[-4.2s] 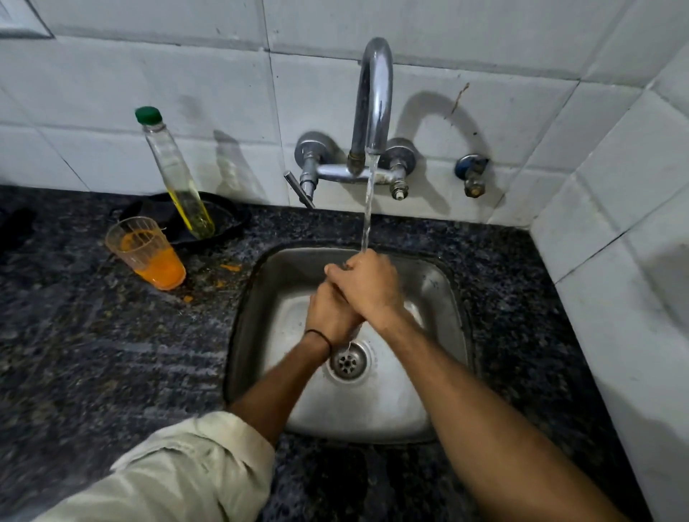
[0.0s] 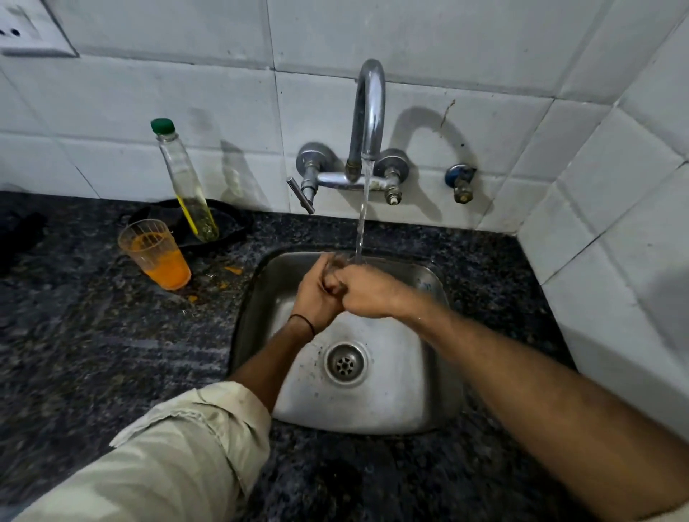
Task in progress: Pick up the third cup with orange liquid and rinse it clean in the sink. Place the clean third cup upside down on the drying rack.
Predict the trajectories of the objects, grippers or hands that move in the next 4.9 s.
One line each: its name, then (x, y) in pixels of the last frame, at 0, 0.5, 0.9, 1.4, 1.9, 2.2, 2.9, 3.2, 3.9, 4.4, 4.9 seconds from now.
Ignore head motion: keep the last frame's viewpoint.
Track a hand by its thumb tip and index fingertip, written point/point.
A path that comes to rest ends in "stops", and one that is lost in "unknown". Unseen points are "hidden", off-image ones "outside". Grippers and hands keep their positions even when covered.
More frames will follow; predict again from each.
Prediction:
clear drinking glass: (337, 278) (334, 268) (361, 272) (350, 256) (341, 257) (340, 287) (322, 306) (251, 295) outside outside outside
right hand: (340, 298)/(332, 308) (321, 268)/(329, 288) (334, 242)/(353, 259) (330, 215)/(346, 246) (367, 245)/(355, 253) (361, 299)/(347, 302) (297, 333)/(318, 302) (221, 322)/(245, 288) outside outside outside

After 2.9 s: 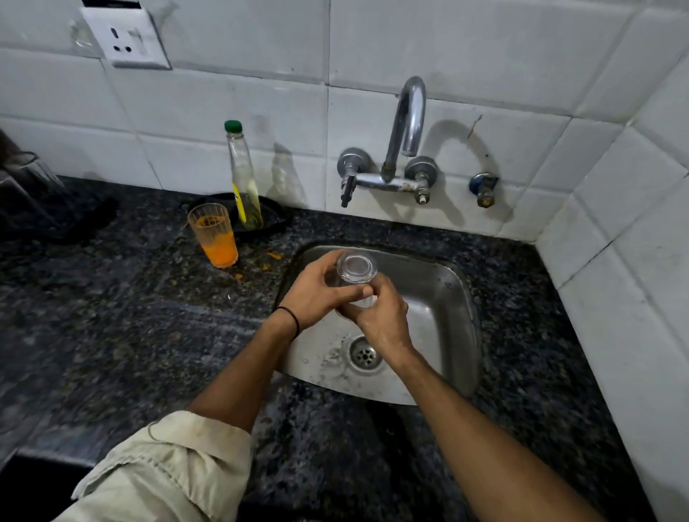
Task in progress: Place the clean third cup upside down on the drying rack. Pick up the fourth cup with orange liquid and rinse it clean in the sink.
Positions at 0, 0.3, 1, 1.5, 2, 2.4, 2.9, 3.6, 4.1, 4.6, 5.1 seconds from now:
clear drinking glass: (356, 280) (296, 267) (72, 198) (65, 179) (68, 184) (66, 186) (66, 186) (66, 186) (66, 186) (66, 186) hidden
clear ribbed drinking glass: (214, 236) (214, 236) (214, 236) (214, 236) (214, 236) (214, 236) (209, 234) (323, 244) (363, 256) (377, 253) (384, 280)
left hand: (370, 291)/(360, 257) (242, 244)/(249, 240) (24, 235)/(33, 235) (68, 247)/(50, 217) (68, 251)/(54, 218) (62, 250)/(52, 223) (179, 272)/(180, 253) (280, 228)/(275, 222) (345, 176)/(342, 201) (399, 273)/(387, 251) (401, 265)/(398, 257)
right hand: (334, 301)/(353, 277) (272, 285)/(292, 261) (41, 213)/(70, 204) (50, 196)/(64, 181) (45, 201)/(78, 187) (75, 200)/(89, 186) (189, 245)/(219, 227) (312, 252)/(334, 253) (356, 264)/(375, 261) (381, 234)/(383, 239) (362, 239)/(380, 254)

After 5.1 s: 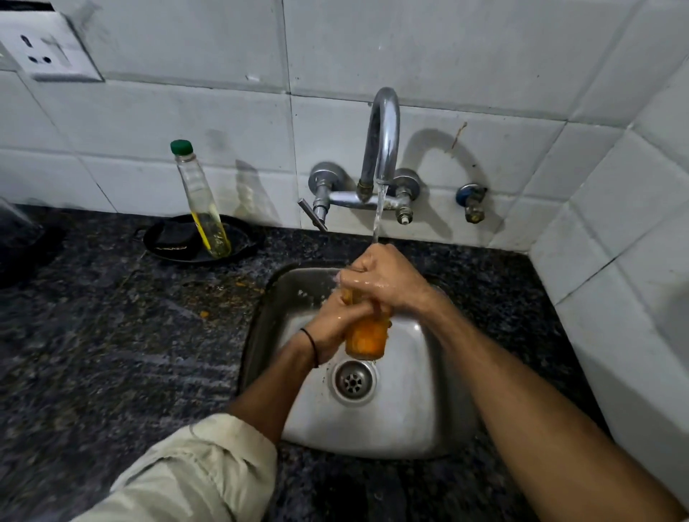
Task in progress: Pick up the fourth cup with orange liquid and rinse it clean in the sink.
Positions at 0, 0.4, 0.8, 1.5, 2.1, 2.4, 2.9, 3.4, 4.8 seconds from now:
clear ribbed drinking glass: (366, 321) (366, 318) (356, 301) (361, 284) (366, 298) (369, 305) (363, 293) (366, 279) (335, 315)
left hand: (384, 307)/(382, 291) (390, 299)/(369, 277) (374, 289)/(354, 273) (373, 308)/(368, 282) (350, 305)/(342, 287) (398, 303)/(372, 279) (391, 290)/(372, 278) (370, 293)/(369, 277) (352, 306)/(354, 293)
right hand: (339, 278)/(359, 296) (341, 259)/(358, 288) (339, 252)/(355, 278) (362, 304)/(361, 309) (334, 265)/(334, 277) (346, 263)/(357, 285) (347, 256)/(362, 272) (340, 287)/(342, 294) (372, 285)/(355, 299)

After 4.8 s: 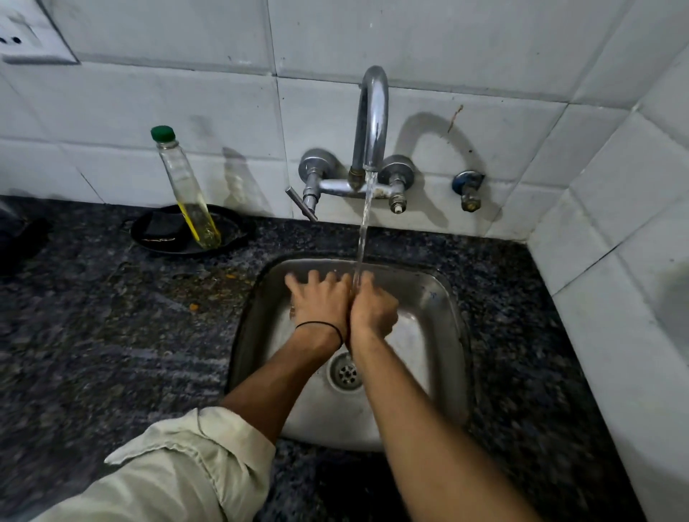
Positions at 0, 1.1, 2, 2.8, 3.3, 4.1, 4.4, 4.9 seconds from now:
clear ribbed drinking glass: (326, 307) (355, 316) (354, 300) (352, 287) (351, 279) (351, 288) (340, 298) (342, 334)
left hand: (344, 298)/(346, 285) (376, 307)/(381, 290) (379, 290)/(365, 276) (384, 275)/(365, 260) (375, 296)/(366, 262) (361, 313)/(353, 273) (349, 309)/(352, 275) (367, 317)/(367, 322)
right hand: (364, 276)/(347, 290) (331, 280)/(348, 297) (324, 255)/(347, 274) (337, 235)/(352, 254) (360, 297)/(351, 295) (323, 298)/(331, 308) (359, 264)/(354, 281) (349, 281)/(351, 300)

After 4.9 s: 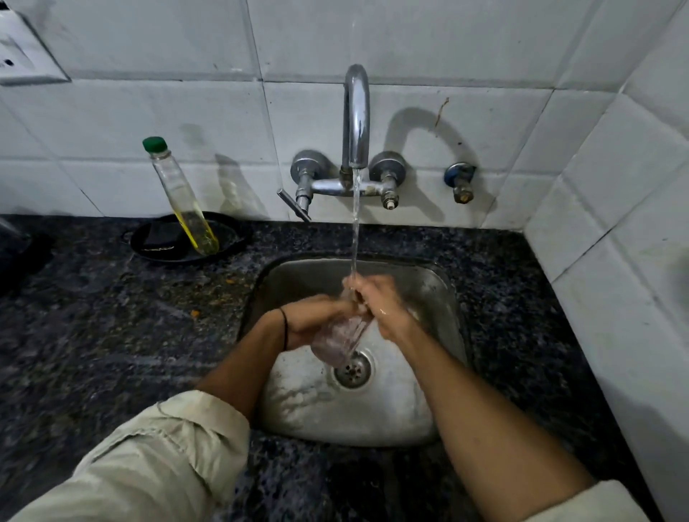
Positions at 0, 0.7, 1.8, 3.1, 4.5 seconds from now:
clear ribbed drinking glass: (341, 332) (359, 318) (350, 302) (354, 306) (349, 286)
left hand: (365, 313)/(365, 318) (379, 299)/(380, 283) (378, 282)/(374, 269) (379, 296)/(375, 275) (364, 308)/(363, 269)
right hand: (345, 279)/(348, 297) (325, 266)/(344, 290) (322, 246)/(338, 272) (321, 262)/(346, 285) (355, 311)/(350, 301)

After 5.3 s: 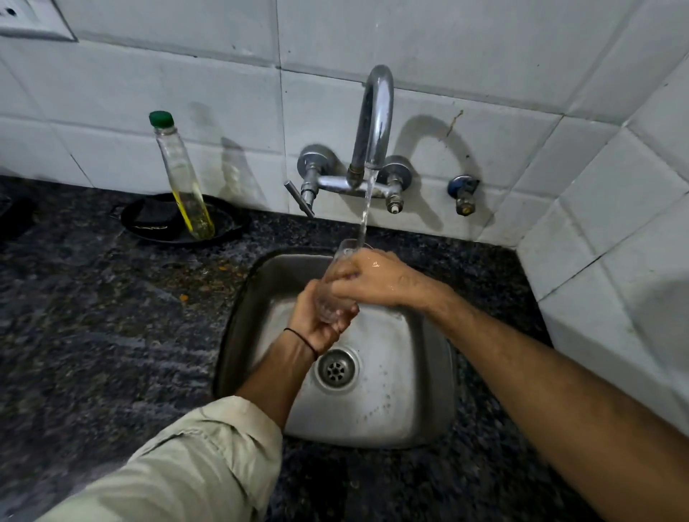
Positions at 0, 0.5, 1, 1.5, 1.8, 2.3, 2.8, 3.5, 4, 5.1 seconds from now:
clear ribbed drinking glass: (338, 284) (343, 300) (337, 297) (338, 317) (346, 323) (346, 313) (340, 319) (342, 281) (350, 267) (339, 275)
left hand: (331, 279)/(356, 286) (342, 278)/(338, 285) (336, 275)/(341, 293) (314, 282)/(343, 318) (328, 295)/(346, 323) (334, 297)/(352, 306) (338, 299)/(354, 302) (337, 271)/(359, 280) (319, 267)/(323, 252) (348, 270)/(328, 252)
right hand: (330, 284)/(343, 296) (358, 278)/(355, 285) (345, 255)/(330, 272) (328, 270)/(331, 284) (336, 286)/(358, 292) (350, 271)/(362, 291) (318, 285)/(337, 303) (324, 272)/(333, 280) (343, 279)/(345, 278) (353, 273)/(341, 269)

